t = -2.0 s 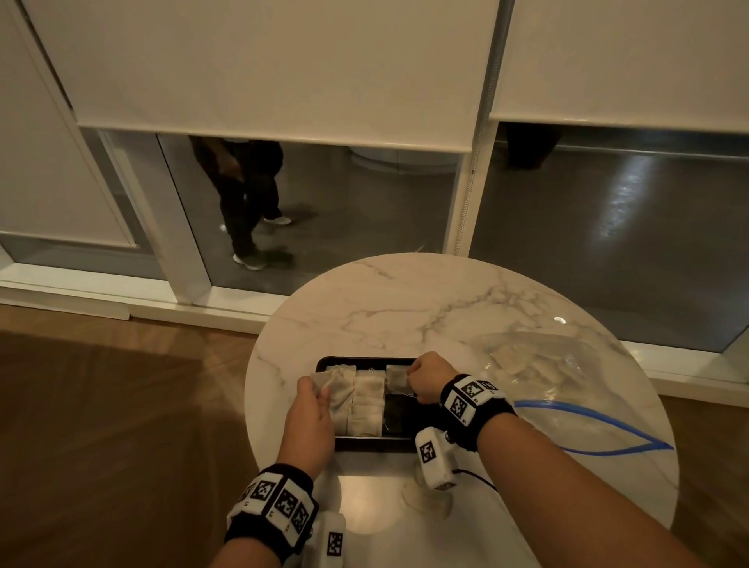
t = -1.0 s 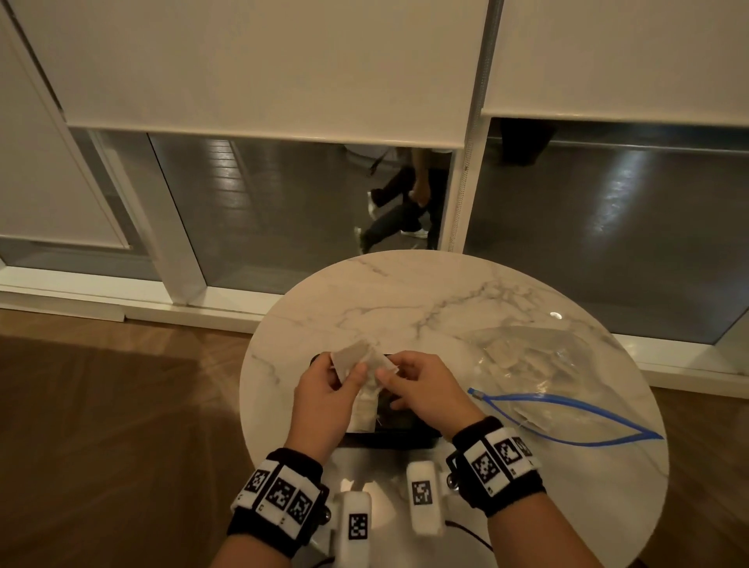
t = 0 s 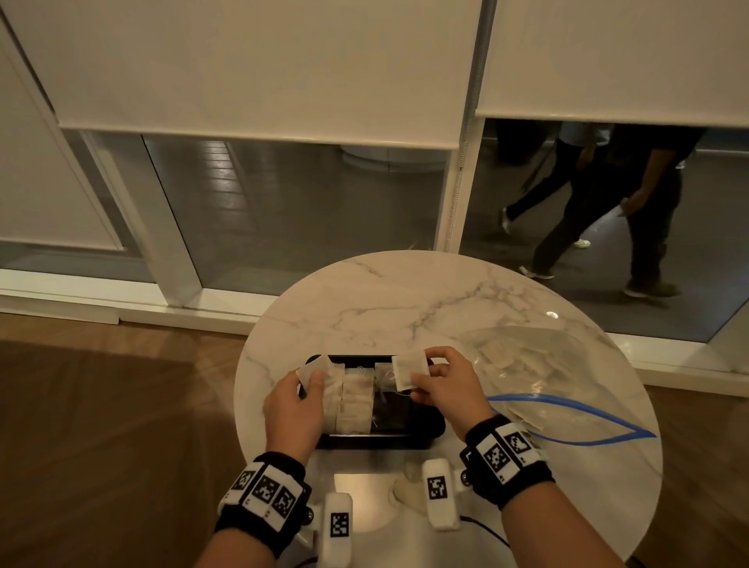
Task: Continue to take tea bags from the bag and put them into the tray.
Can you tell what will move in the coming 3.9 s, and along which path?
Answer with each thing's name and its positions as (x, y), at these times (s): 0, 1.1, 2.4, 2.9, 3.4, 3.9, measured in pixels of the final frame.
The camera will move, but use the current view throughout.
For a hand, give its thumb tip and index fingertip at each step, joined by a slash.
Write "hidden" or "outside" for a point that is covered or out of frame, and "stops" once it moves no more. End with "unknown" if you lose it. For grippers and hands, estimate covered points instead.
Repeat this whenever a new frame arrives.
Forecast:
white tea bag: (410, 370) (398, 390) stops
white tea bag: (316, 374) (311, 384) (305, 378) (378, 370) (402, 389) (397, 398)
left hand: (315, 368)/(318, 379) (308, 383)/(316, 382) (302, 375)/(311, 375) (363, 367)/(377, 380) (335, 407)/(322, 380) (335, 419)/(323, 384)
right hand: (413, 378)/(419, 358) (412, 383)/(411, 383) (423, 368)/(420, 365) (382, 366)/(378, 360) (419, 385)/(409, 380) (413, 392)/(412, 385)

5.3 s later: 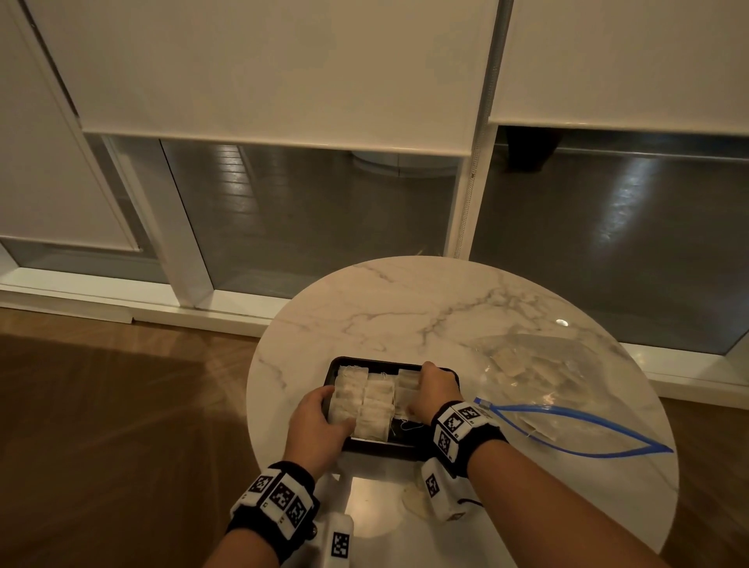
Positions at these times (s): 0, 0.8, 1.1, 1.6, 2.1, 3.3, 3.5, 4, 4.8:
clear zip bag with blue seal: (558, 391) (569, 389) (573, 391) (587, 387) (571, 388) (566, 368) (563, 361) (560, 358) (556, 353)
left hand: (350, 420)/(333, 386) (428, 401)/(427, 388) (516, 441)/(523, 432) (548, 432)/(560, 396) (529, 418)/(548, 398) (539, 401)/(565, 365) (523, 403)/(554, 362) unknown
right hand: (417, 399)/(423, 380) (524, 402)/(514, 409) (589, 428)/(579, 427) unknown

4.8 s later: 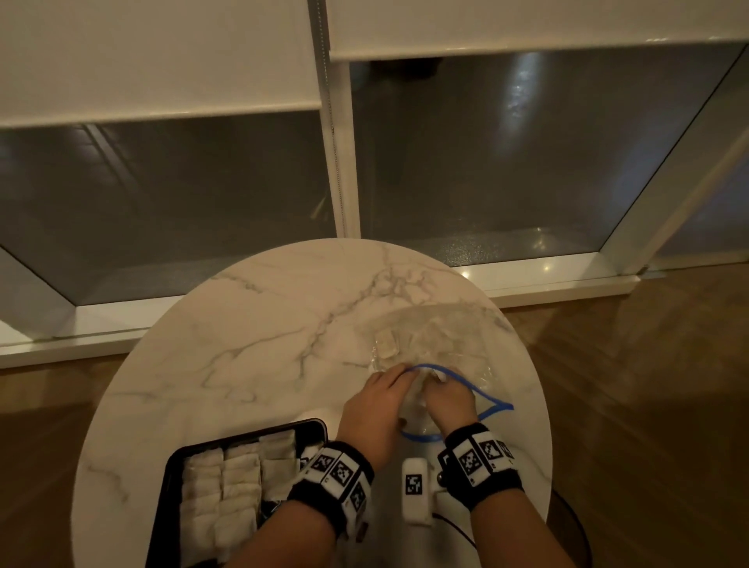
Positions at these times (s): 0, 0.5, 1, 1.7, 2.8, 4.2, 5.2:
white tea bag: (421, 398) (431, 417) (403, 446) (377, 467) (313, 475) (277, 477) (274, 479)
white tea bag: hidden hidden (383, 440) (343, 455) (195, 460) (161, 487) (164, 486)
white tea bag: hidden hidden hidden (317, 459) (168, 478) (132, 510) (135, 510)
left hand: (401, 415)/(419, 363) (389, 428)/(410, 392) (373, 471)/(378, 427) (334, 461)/(340, 456) (183, 468)/(197, 462) (144, 501)/(159, 493) (147, 501)/(161, 496)
right hand: (427, 380)/(425, 385) (435, 415)/(426, 409) (398, 444)/(388, 451) (365, 466)/(353, 464) (312, 472)/(309, 458) (301, 451)/(293, 442) (300, 452)/(292, 435)

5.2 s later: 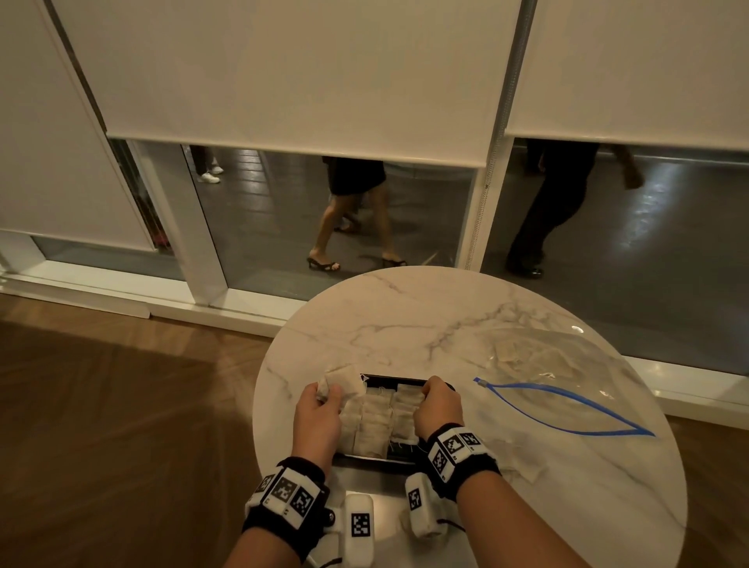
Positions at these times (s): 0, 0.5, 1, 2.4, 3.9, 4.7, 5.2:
white tea bag: (345, 379) (372, 380) (400, 388) (401, 436) hidden hidden hidden
white tea bag: (324, 388) (348, 382) (370, 389) (342, 390) (406, 430) (399, 441) (415, 432)
left hand: (334, 384)/(340, 387) (360, 380)/(362, 379) (388, 390)/(380, 384) (352, 385)/(349, 380) (397, 426)/(394, 422) (397, 444)/(378, 437) (409, 438)/(398, 422)
right hand: (432, 407)/(425, 394) (407, 370)/(405, 382) (404, 396)/(411, 388) (418, 421)/(409, 414) (416, 419)/(406, 418) (414, 422)/(406, 421) (458, 383)/(455, 377)

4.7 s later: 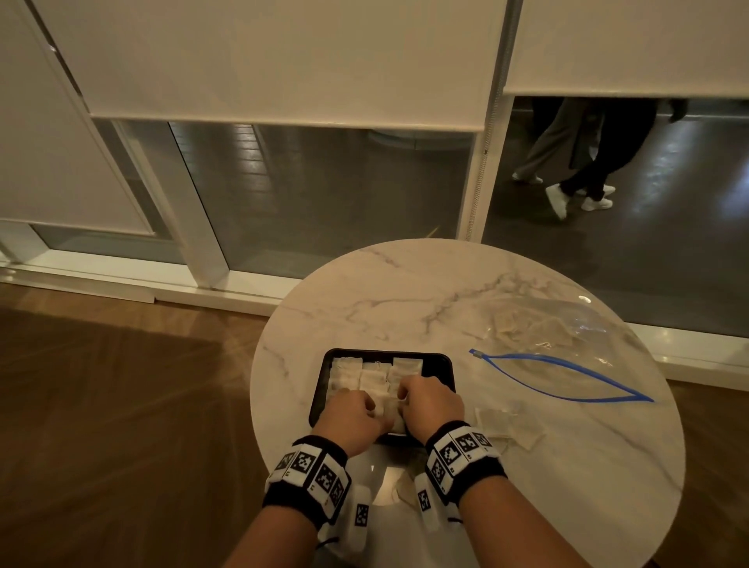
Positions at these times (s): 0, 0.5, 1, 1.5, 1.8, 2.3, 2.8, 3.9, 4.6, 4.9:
white tea bag: (392, 413) (408, 405) (408, 405) (408, 405) (408, 405) (408, 405) (408, 405) hidden hidden hidden
white tea bag: (494, 423) (494, 423) (494, 423) (494, 423) (494, 423) (493, 429) (491, 429) (422, 384) (401, 414) (397, 417)
left hand: (391, 417)/(373, 410) (403, 410)/(393, 395) (425, 423)/(409, 439) (433, 425)/(423, 442) (432, 433)/(423, 434) (414, 440)/(409, 435) (412, 442)/(414, 424) (412, 377)/(419, 380) (381, 411)/(377, 427) (384, 412)/(376, 434)
right hand: (409, 395)/(401, 394) (452, 354)/(449, 349) (503, 379)/(496, 383) (517, 416)/(517, 399) (489, 425)/(501, 406) (496, 413)/(496, 416) (492, 418)/(498, 421) (429, 365)/(427, 361) (419, 402)/(409, 393) (413, 411)/(409, 403)

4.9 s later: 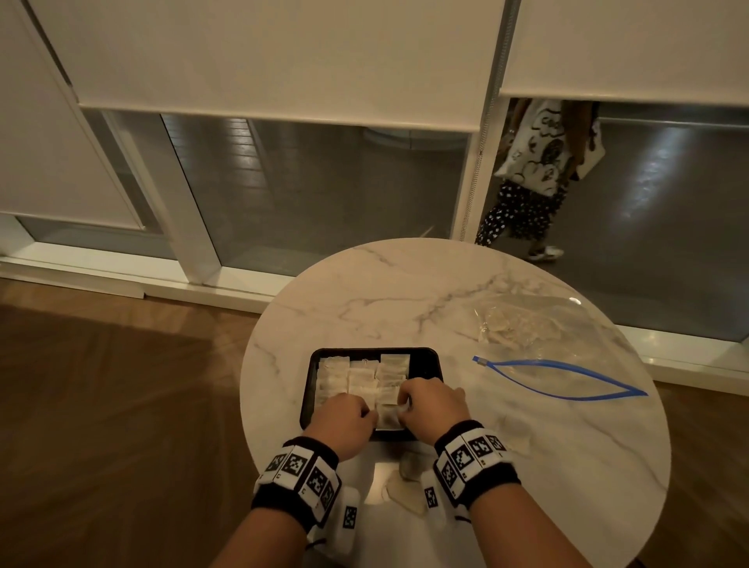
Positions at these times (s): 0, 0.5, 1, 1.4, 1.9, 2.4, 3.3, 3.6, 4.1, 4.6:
left hand: (375, 411)/(367, 433) (375, 409)/(373, 412) (378, 407)/(380, 400) (375, 410)/(381, 408) (375, 410)/(383, 412) (373, 412)/(374, 423) (405, 420)/(400, 433) (402, 418)/(391, 446) (418, 422)/(410, 442) (411, 412)/(414, 407)
right hand: (405, 409)/(400, 402) (401, 412)/(396, 406) (409, 407)/(397, 398) (409, 404)/(400, 403) (403, 404)/(399, 409) (401, 384)/(404, 360) (478, 372)/(470, 365) (496, 403)/(498, 392) (511, 434)/(510, 410) (502, 434)/(509, 426)

